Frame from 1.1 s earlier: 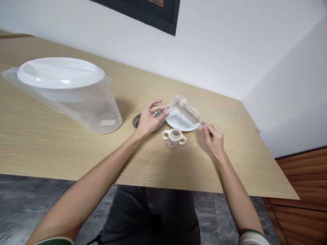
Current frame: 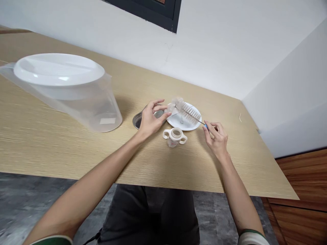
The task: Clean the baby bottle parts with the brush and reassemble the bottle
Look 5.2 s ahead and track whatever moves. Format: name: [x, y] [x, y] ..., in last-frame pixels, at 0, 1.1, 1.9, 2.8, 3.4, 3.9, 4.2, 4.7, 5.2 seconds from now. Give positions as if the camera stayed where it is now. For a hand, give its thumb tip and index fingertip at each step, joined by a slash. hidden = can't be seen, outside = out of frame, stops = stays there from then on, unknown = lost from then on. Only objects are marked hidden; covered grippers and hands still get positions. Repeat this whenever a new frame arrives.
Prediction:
bottle brush with blue handle: [192, 116] [206, 110] [191, 115] [192, 115] [190, 117] [194, 118] [205, 113] [201, 113] [198, 114]
right hand: [205, 129]/[203, 122] [214, 125]/[214, 119] [204, 129]/[202, 123] [202, 129]/[201, 124] [203, 130]/[200, 126] [211, 128]/[208, 125] [219, 124]/[217, 121] [212, 125]/[212, 122] [211, 126]/[210, 123]

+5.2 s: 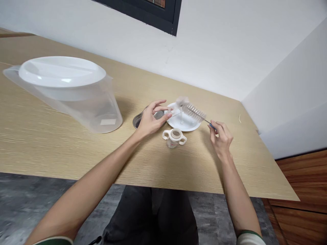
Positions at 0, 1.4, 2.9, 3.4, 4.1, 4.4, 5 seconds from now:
bottle brush with blue handle: [198, 115] [198, 113] [197, 116] [201, 113] [212, 110] [210, 123] [208, 128]
clear silicone nipple: [171, 111] [169, 109] [166, 110] [156, 102] [149, 116] hidden hidden
left hand: [173, 115]/[166, 101] [169, 107]/[164, 110] [168, 107]/[166, 108] [157, 103]/[156, 102] [150, 113]/[147, 116] [156, 109]/[152, 118] [176, 106]/[172, 108]
right hand: [210, 127]/[209, 123] [209, 126]/[210, 124] [208, 127]/[208, 124] [210, 126]/[211, 123] [216, 124]/[216, 122] [209, 130]/[210, 130] [207, 117]/[205, 120]

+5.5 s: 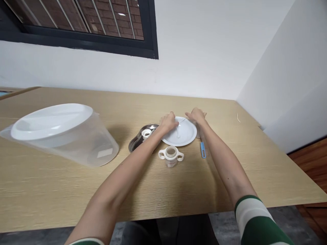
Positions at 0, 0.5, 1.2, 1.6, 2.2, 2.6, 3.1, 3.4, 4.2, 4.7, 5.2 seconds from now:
weighted straw with round cap: [177, 127] [170, 121] [163, 127] [159, 126] [158, 125] [152, 125] [154, 127] [150, 125] [150, 124] [153, 126] [152, 126]
thin wire straw brush: [183, 121] [182, 119] [177, 109] [165, 113] [167, 111] [173, 106] [161, 115] [153, 120] [168, 108] [165, 111] [161, 117]
left hand: [177, 122]/[174, 117] [170, 122]/[166, 114] [162, 128]/[160, 122] [160, 127]/[156, 121] [156, 128]/[154, 123] [152, 127]/[147, 121] [154, 129]/[149, 123] [151, 127]/[144, 121] [149, 127]/[143, 120] [151, 129]/[147, 122] [151, 128]/[145, 121]

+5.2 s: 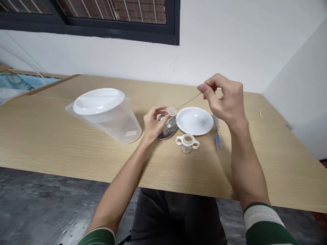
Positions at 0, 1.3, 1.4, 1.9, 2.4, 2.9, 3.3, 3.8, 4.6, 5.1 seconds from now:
thin wire straw brush: [188, 101] [184, 104] [187, 102] [188, 102] [188, 101] [189, 102] [176, 108] [177, 108] [189, 103] [194, 99]
right hand: [199, 84]/[204, 95] [187, 88]/[191, 97] [190, 86]/[193, 95] [198, 78]/[199, 90] [207, 72]/[210, 87] [208, 73]/[211, 85] [182, 91]/[183, 96] [176, 95]/[180, 102] [197, 82]/[199, 91] [219, 71]/[216, 81]

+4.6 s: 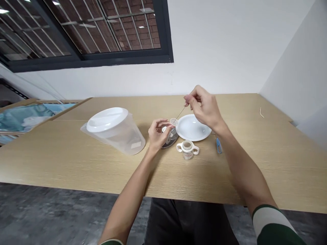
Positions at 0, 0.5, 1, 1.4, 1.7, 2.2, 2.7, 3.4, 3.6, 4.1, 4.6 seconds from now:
thin wire straw brush: [180, 113] [184, 109] [173, 119] [175, 117] [176, 115] [183, 108] [182, 110] [174, 118] stops
right hand: [184, 95]/[188, 102] [199, 85]/[201, 92] [174, 104]/[178, 109] [168, 115]/[172, 120] [178, 100]/[181, 106] [198, 84]/[202, 94] [193, 89]/[195, 94] [173, 105]/[176, 111] [173, 107]/[176, 112] [171, 111]/[175, 116] [169, 113]/[173, 118]

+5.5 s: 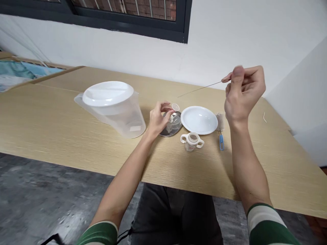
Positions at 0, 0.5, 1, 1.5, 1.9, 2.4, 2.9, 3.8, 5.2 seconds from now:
weighted straw with round cap: [175, 109] [168, 109] [162, 110] [165, 114] [167, 120] [165, 122] hidden hidden hidden
thin wire straw brush: [200, 88] [200, 91] [200, 90] [198, 92] [197, 94] [199, 94] [208, 97] [206, 121] [206, 121]
baby bottle with two handles: [192, 142] [192, 142] [192, 142] [192, 142] [192, 142] [192, 142] [192, 142] [193, 141] [191, 133]
left hand: [173, 112]/[169, 104] [167, 111]/[164, 103] [163, 109]/[158, 103] [166, 112]/[164, 106] [168, 118]/[167, 113] [168, 115]/[168, 116] [169, 111]/[169, 119] [191, 144]/[193, 130] [197, 140]/[195, 126]
right hand: [239, 69]/[226, 77] [238, 70]/[227, 79] [238, 68]/[232, 80] [235, 70]/[227, 82] [232, 71]/[225, 83] [231, 70]/[228, 83] [232, 78]/[228, 90] [219, 128]/[227, 136] unknown

